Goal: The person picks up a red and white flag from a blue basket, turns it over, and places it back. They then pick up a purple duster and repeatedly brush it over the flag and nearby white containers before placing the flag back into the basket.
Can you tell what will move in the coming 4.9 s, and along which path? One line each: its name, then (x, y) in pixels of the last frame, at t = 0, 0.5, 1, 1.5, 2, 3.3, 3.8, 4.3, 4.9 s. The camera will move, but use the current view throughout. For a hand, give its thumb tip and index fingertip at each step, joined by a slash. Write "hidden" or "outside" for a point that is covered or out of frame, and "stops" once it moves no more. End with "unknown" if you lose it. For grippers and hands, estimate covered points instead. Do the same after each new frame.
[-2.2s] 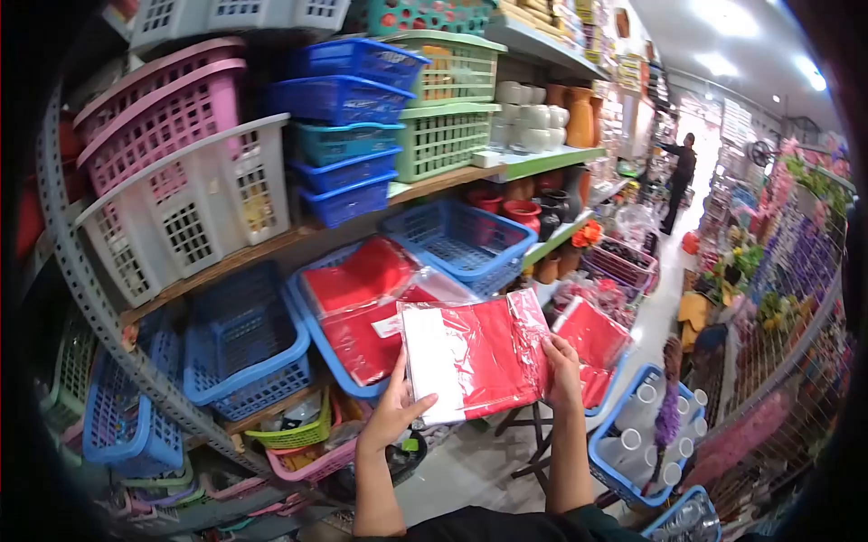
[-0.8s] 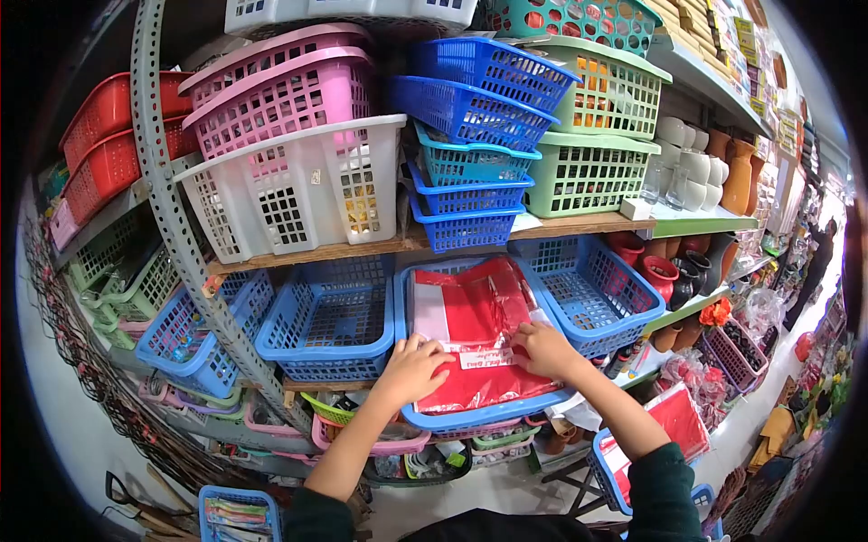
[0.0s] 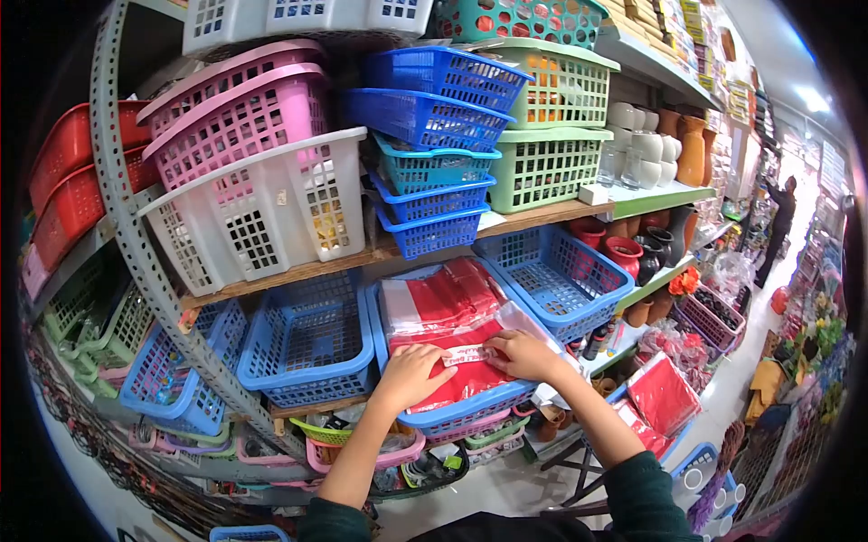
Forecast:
large red flag packet with handwritten label: (662, 393) (662, 393) (662, 393) (662, 393) (665, 396) (654, 393) (637, 455) hidden hidden
left hand: (454, 371)/(446, 357) (551, 427)/(562, 408) (622, 451)/(629, 440) (633, 417)/(639, 402) (635, 400)/(638, 373) (601, 372)/(623, 370) unknown
right hand: (490, 360)/(488, 348) (560, 417)/(562, 395) (647, 459)/(655, 449) (664, 419)/(671, 417) (654, 423)/(672, 428) (686, 419)/(688, 417) (679, 484)/(677, 478) (683, 534)/(702, 525) (700, 540)/(718, 528)

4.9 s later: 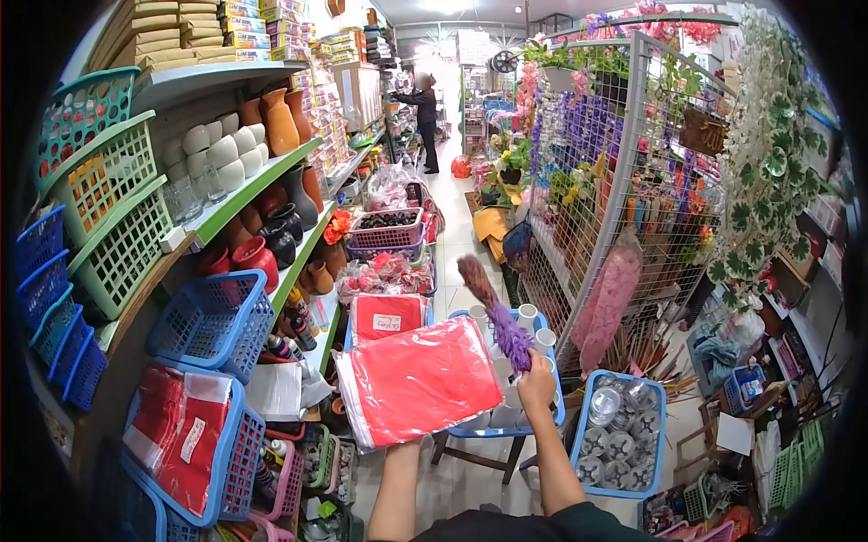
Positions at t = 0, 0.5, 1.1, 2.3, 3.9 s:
purple and brown duster: (503, 325) (450, 384) (461, 406) (460, 400) (491, 296)
right hand: (527, 372)/(531, 352) (528, 425)/(517, 407) (543, 443)/(536, 426) (534, 447)/(521, 431) (550, 371)/(533, 357)

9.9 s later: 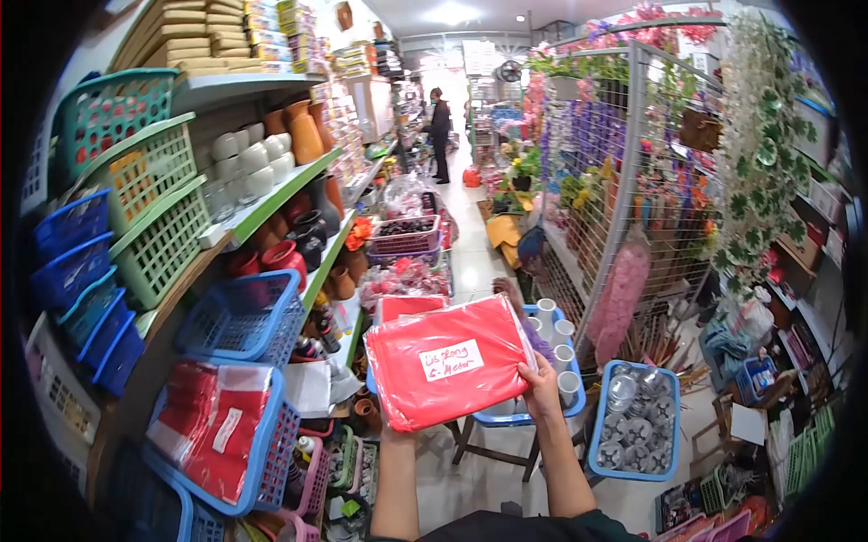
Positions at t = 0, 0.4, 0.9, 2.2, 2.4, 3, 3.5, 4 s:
large red flag packet with handwritten label: (452, 362) (354, 384) (244, 418) (228, 434) (228, 434) (228, 434) hidden hidden
left hand: (376, 379)/(400, 360) (286, 432)/(288, 404) (219, 476)/(188, 462) (294, 409)/(286, 394) (341, 394)/(339, 381) (395, 340)/(391, 331) (395, 333)/(378, 323) (401, 336)/(396, 331)
right hand: (519, 364)/(520, 349) (424, 373)/(421, 356) (279, 375)/(276, 363) (308, 386)/(302, 364) (357, 379)/(355, 360) (429, 338)/(432, 330) (432, 330)/(444, 325) (429, 338)/(445, 330)

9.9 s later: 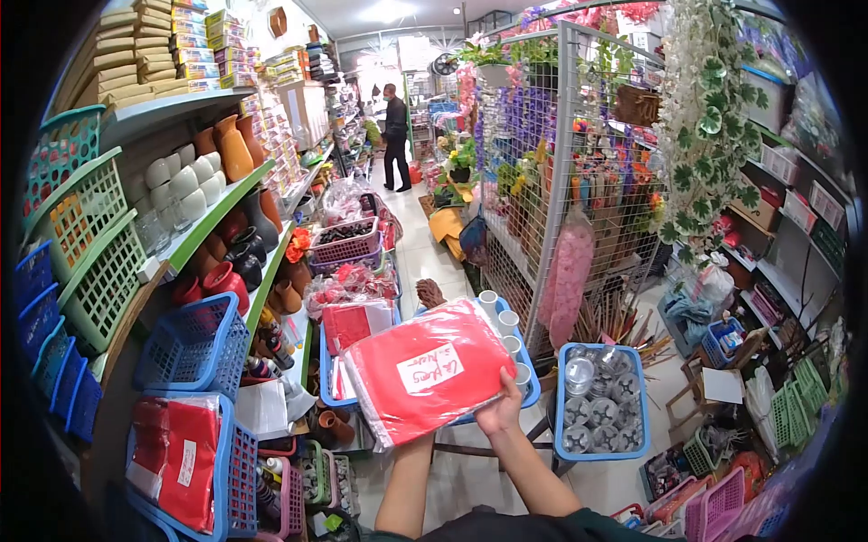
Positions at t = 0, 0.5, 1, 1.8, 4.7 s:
red flag packet with handwritten label: (429, 370) (519, 340) (431, 377) hidden hidden
purple and brown duster: (431, 294) (431, 294) (431, 294) (454, 332) (470, 339)
right hand: (506, 367)/(490, 354) (563, 353)/(545, 335) (422, 433)/(403, 396) (478, 377)/(481, 354) (507, 396)/(508, 375)

